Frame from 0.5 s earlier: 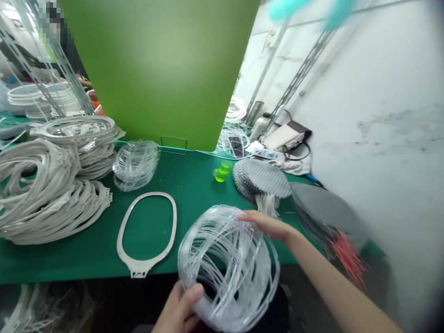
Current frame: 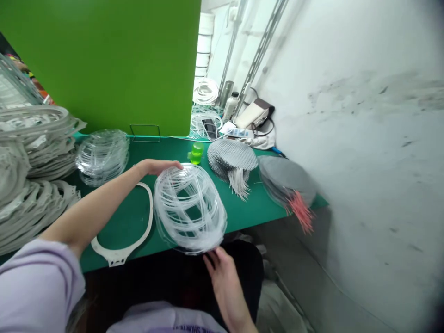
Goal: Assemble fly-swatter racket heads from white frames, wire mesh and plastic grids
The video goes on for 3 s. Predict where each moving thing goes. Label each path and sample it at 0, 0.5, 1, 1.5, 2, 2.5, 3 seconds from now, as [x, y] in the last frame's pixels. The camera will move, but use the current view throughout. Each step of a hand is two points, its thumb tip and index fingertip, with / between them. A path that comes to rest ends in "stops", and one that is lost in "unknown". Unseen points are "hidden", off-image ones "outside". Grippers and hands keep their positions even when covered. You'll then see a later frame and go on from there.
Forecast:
large bundle of clear plastic rings: [189, 209] [190, 213] [195, 214] [199, 224] [220, 222] [201, 210] [168, 151]
left hand: [184, 167]/[183, 180] [168, 182]/[160, 169] [179, 214]/[159, 192] [186, 224]/[167, 192] [194, 223]/[197, 200] [165, 201]/[172, 196] [162, 213]/[153, 206]
right hand: [219, 248]/[210, 240] [236, 250]/[237, 244] [228, 209]/[218, 207] [229, 204]/[213, 210] [229, 202]/[228, 199] [168, 206]/[192, 184] [230, 215]/[236, 206]

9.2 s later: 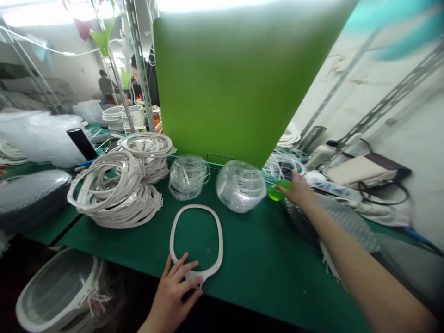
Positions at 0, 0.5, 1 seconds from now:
left hand: [195, 289]/[203, 281] [175, 237]/[181, 223] [163, 245]/[166, 227]
right hand: [272, 184]/[282, 174] [237, 213]/[240, 196] [241, 207]/[243, 188]

